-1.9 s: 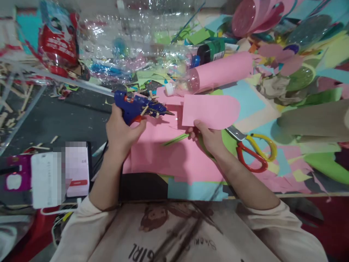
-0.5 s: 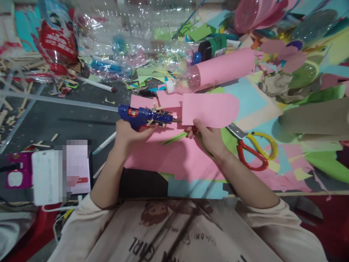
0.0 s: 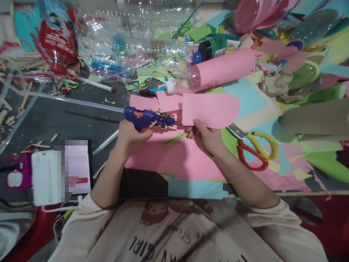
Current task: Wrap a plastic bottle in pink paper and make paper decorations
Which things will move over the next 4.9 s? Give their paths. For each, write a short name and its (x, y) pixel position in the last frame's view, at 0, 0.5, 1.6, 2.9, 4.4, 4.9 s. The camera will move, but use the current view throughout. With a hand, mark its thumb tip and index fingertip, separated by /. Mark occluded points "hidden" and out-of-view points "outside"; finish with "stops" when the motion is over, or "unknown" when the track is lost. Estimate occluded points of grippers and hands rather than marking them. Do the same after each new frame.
blue hot glue gun: (145, 119) (146, 119) (143, 114) (120, 103) (101, 113) (101, 113)
rounded pink paper cutout: (210, 111) (211, 110) (207, 113) (207, 118) (205, 114) (207, 115)
left hand: (148, 130)/(139, 132) (147, 130)/(140, 132) (145, 125)/(142, 126) (132, 115)/(124, 110) unknown
right hand: (191, 118)/(189, 131) (191, 118)/(189, 131) (188, 122)/(189, 135) (189, 129)/(189, 139) (188, 126)/(190, 135) (189, 126)/(190, 136)

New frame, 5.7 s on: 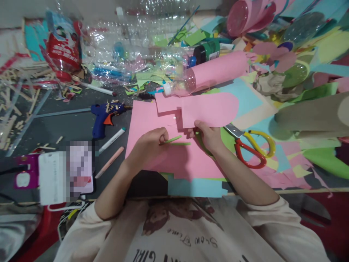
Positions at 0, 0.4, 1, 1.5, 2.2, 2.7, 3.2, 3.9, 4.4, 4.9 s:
rounded pink paper cutout: (210, 111) (206, 114) (199, 118) (199, 118) (199, 120) (197, 122) (188, 125) (174, 144) (176, 143) (176, 142)
thin green paper strip: (172, 139) (167, 115) (169, 119) (169, 120) (170, 121) (169, 124) (161, 120) (172, 131) (175, 127) (176, 126)
left hand: (163, 145)/(163, 146) (169, 116)/(167, 114) (173, 122)/(170, 117) (173, 122)/(171, 118) (175, 124)/(171, 116) (172, 122)/(167, 116) (168, 121)/(164, 118) (179, 132)/(172, 120) (177, 129)/(174, 126) (175, 128)/(174, 126)
right hand: (191, 121)/(193, 129) (187, 123)/(188, 132) (181, 128)/(181, 136) (180, 129)/(181, 137) (180, 129)/(181, 138) (179, 130)/(181, 139) (196, 127)/(183, 126) (178, 131)/(181, 131) (179, 129)/(180, 128) (180, 128)/(183, 128)

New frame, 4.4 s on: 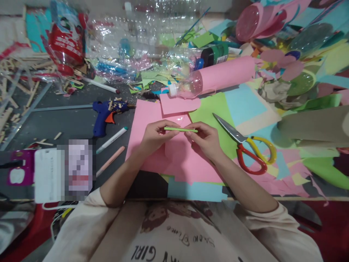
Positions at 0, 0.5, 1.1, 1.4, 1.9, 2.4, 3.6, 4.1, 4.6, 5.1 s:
left hand: (182, 132)/(178, 128) (179, 130)/(177, 128) (181, 131)/(175, 116) (182, 132)/(175, 115) (178, 130)/(171, 111) (178, 131)/(167, 111) (182, 132)/(181, 131) (179, 131)/(181, 130) (180, 131)/(181, 132) (174, 124)/(172, 123)
right hand: (183, 131)/(184, 130) (184, 131)/(187, 131) (185, 130)/(187, 131) (184, 130)/(186, 132) (185, 129)/(188, 130) (186, 129)/(188, 130) (184, 132)/(184, 132) (185, 131)/(187, 133) (183, 132)/(184, 134) (187, 129)/(192, 127)

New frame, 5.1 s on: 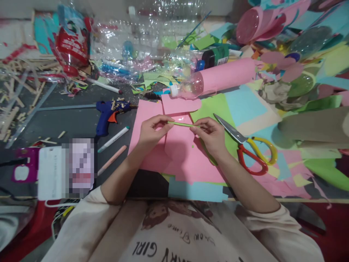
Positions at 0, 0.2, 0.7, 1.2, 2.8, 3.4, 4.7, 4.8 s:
blue hot glue gun: (109, 112) (109, 112) (109, 112) (109, 112) (109, 112) (109, 112) (151, 113) (151, 113)
rounded pink paper cutout: (178, 143) (177, 142) (170, 141) (166, 146) stops
rounded pink paper cutout: (181, 105) (181, 105) (181, 105) (181, 105) hidden (208, 118) (214, 117) (214, 117)
thin green paper strip: (183, 124) (181, 123) (176, 124) (171, 128) stops
left hand: (175, 124)/(173, 123) (174, 122)/(172, 121) (159, 111)/(166, 117) (155, 107)/(163, 106) (183, 136)/(183, 135) (111, 107)/(100, 99) (155, 125)/(145, 110) (153, 126)/(145, 111)
right hand: (188, 128)/(192, 127) (187, 129)/(193, 127) (185, 130)/(191, 129) (185, 131)/(182, 133) unknown

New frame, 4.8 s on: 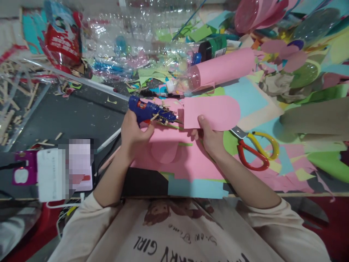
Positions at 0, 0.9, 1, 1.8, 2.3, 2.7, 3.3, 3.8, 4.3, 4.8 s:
blue hot glue gun: (147, 111) (150, 114) (149, 114) (144, 111) (138, 108) (135, 107) (131, 105) (96, 102) (104, 108) (95, 111)
rounded pink paper cutout: (212, 113) (213, 113) (213, 113) (209, 115) (206, 117) (204, 118) (203, 119) (207, 117) (216, 111) (222, 106)
left hand: (151, 124)/(141, 109) (149, 126)/(143, 111) (149, 125)/(142, 111) (144, 123)/(137, 111) (139, 121)/(133, 109) (137, 119)/(131, 107) (135, 119)/(129, 105) (109, 115)/(96, 103) (123, 110)/(116, 105) (181, 138)/(181, 141)
right hand: (197, 113)/(194, 130) (199, 111)/(194, 131) (199, 112)/(194, 131) (194, 116)/(192, 134) (191, 119)/(191, 135) (191, 121)/(191, 135) (189, 123)/(192, 136) (193, 120)/(192, 133) (201, 112)/(198, 126) (213, 104)/(204, 123)

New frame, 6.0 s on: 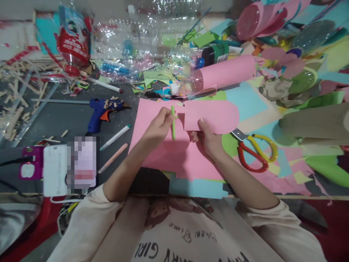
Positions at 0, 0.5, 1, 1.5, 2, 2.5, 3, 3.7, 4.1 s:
rounded pink paper cutout: (212, 116) (212, 117) (205, 122) (203, 121) (203, 122) (203, 123) (192, 125) (180, 132) (179, 143)
thin green paper strip: (173, 123) (177, 124) (176, 122) (176, 122) (177, 122) (177, 124) (169, 122) (182, 117) (185, 125)
left hand: (172, 115)/(170, 119) (179, 118)/(175, 122) (178, 117)/(173, 120) (181, 118)/(174, 120) (181, 119)/(173, 120) (180, 120)/(174, 118) (175, 115)/(167, 118) (182, 127)/(172, 120) (184, 130)/(176, 127)
right hand: (199, 118)/(194, 132) (200, 117)/(192, 134) (193, 122)/(189, 142) (192, 123)/(189, 142) (191, 123)/(189, 140) (190, 124)/(189, 141) (210, 121)/(198, 125) (187, 129)/(190, 129) (189, 125)/(189, 126)

